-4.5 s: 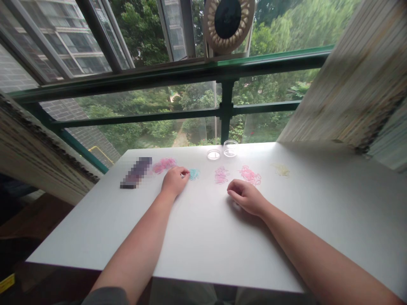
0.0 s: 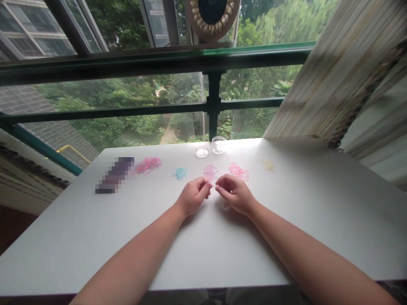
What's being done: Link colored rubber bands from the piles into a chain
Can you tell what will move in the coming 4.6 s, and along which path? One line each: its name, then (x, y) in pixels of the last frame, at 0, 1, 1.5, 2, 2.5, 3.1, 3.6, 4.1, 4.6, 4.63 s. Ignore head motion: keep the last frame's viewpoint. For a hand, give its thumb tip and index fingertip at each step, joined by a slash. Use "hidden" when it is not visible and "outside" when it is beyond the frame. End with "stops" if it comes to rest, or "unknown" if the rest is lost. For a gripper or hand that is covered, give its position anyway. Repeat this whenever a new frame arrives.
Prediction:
pink rubber band: (213, 186) (214, 188) (215, 189) (215, 188) (215, 187) (215, 187) (215, 188) (241, 170) stops
right hand: (218, 189)/(218, 188) (219, 190)/(219, 192) (219, 190)/(219, 193) (217, 192)/(218, 190) (219, 189)/(219, 191) (220, 189)/(219, 191) (221, 190)/(220, 191) (245, 171)/(242, 172) stops

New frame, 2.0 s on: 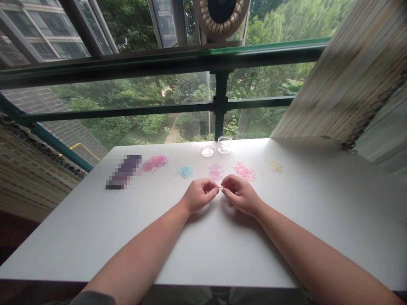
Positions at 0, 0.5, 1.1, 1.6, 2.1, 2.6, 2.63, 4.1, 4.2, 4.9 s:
pink rubber band: (221, 187) (220, 187) (221, 186) (220, 187) (247, 170) (246, 172) (245, 172) hidden hidden hidden
left hand: (219, 190)/(218, 192) (218, 189)/(219, 191) (218, 189)/(218, 190) (217, 188)/(216, 190) (215, 188)/(214, 190) (216, 189)/(215, 191) (216, 189)/(215, 191) (216, 191)/(213, 194) (215, 191)/(210, 194) (153, 175)/(150, 175)
right hand: (223, 191)/(223, 189) (224, 188)/(224, 190) (226, 189)/(225, 190) (227, 189)/(226, 190) (251, 171)/(248, 172) (249, 173)/(246, 173) (249, 173)/(246, 173) (233, 182)/(235, 184) (231, 183)/(232, 187) (225, 197)/(242, 200)

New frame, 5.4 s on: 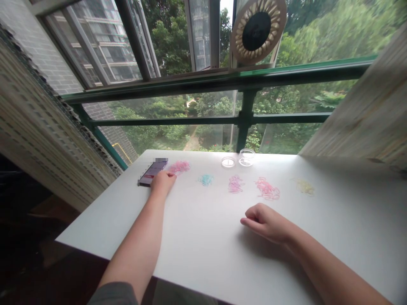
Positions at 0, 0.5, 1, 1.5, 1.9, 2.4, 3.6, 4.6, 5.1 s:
pink rubber band: hidden hidden hidden hidden (175, 169) (230, 191) (239, 204) stops
left hand: (175, 177)/(174, 177) (176, 176)/(176, 176) (174, 172)/(174, 172) (175, 171)/(175, 171) (174, 169)/(175, 172) (227, 189)/(224, 197) (240, 204)/(236, 208) (235, 203)/(235, 205) (236, 204)/(236, 199)
right hand: (243, 221)/(261, 225) (242, 220)/(259, 224) (242, 219)/(259, 223) (242, 218)/(260, 222) (242, 219)/(260, 223) (239, 206)/(239, 204) (243, 207)/(242, 210) (240, 206)/(242, 208) (241, 204)/(242, 205)

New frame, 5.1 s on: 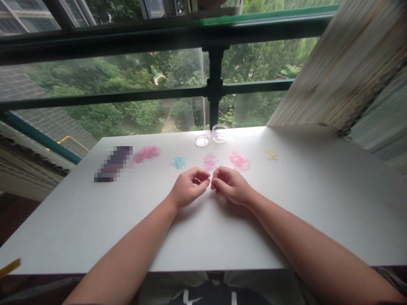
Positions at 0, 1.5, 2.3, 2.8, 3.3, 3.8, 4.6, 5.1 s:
pink rubber band: (211, 181) (212, 184) (212, 182) (212, 182) (211, 182) (209, 183) (214, 182) (226, 168)
pink rubber band: hidden hidden hidden hidden hidden hidden (202, 177) (161, 162)
left hand: (209, 182)/(209, 177) (211, 184)/(213, 186) (210, 183)/(213, 185) (210, 186)/(213, 184) (210, 182)/(210, 187) (210, 183)/(209, 188) (201, 175)/(198, 180) (162, 162)/(160, 162)
right hand: (214, 182)/(215, 183) (217, 186)/(217, 186) (217, 185)/(215, 186) (216, 185)/(215, 187) (215, 184)/(214, 187) (212, 185)/(211, 189) (219, 184)/(217, 186) (231, 169)/(231, 171)

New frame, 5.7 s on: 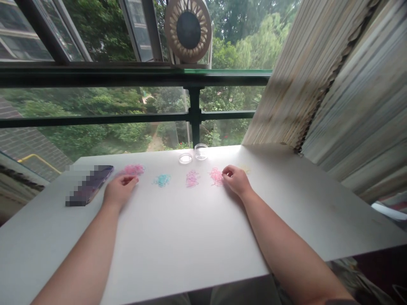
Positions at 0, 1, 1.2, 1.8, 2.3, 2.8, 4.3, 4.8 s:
pink rubber band: (137, 179) (138, 179) (138, 180) (138, 179) (139, 177) (156, 180) (188, 203) (194, 198)
left hand: (137, 180)/(135, 180) (138, 180)/(136, 180) (138, 180)/(136, 180) (138, 179)/(135, 179) (139, 177)/(137, 178) (156, 182)/(155, 180) (186, 203)/(186, 204) (182, 202)/(182, 202)
right hand: (225, 176)/(222, 176) (229, 173)/(222, 170) (226, 174)/(219, 172) (231, 171)/(224, 168) (209, 189)/(208, 190) (204, 196)/(203, 199) (192, 203)/(192, 207) (198, 197)/(196, 201)

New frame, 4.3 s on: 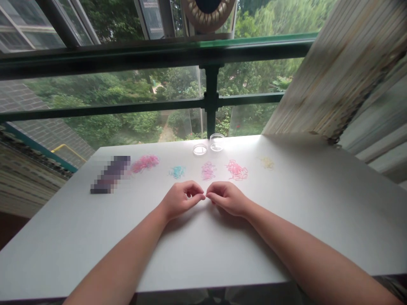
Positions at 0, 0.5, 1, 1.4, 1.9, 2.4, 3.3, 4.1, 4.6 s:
pink rubber band: (205, 197) (211, 191) (238, 167) (238, 167) hidden hidden hidden hidden hidden
left hand: (204, 197)/(203, 197) (198, 194)/(199, 195) (197, 193)/(196, 194) (196, 192)/(195, 192) (194, 190)/(193, 190) stops
right hand: (209, 196)/(209, 201) (215, 191)/(213, 194) (241, 168)/(237, 167) (243, 169)/(238, 167) (246, 171)/(239, 162) (255, 164)/(249, 158) (253, 167)/(249, 164) (244, 165)/(240, 163) (251, 159)/(246, 157)

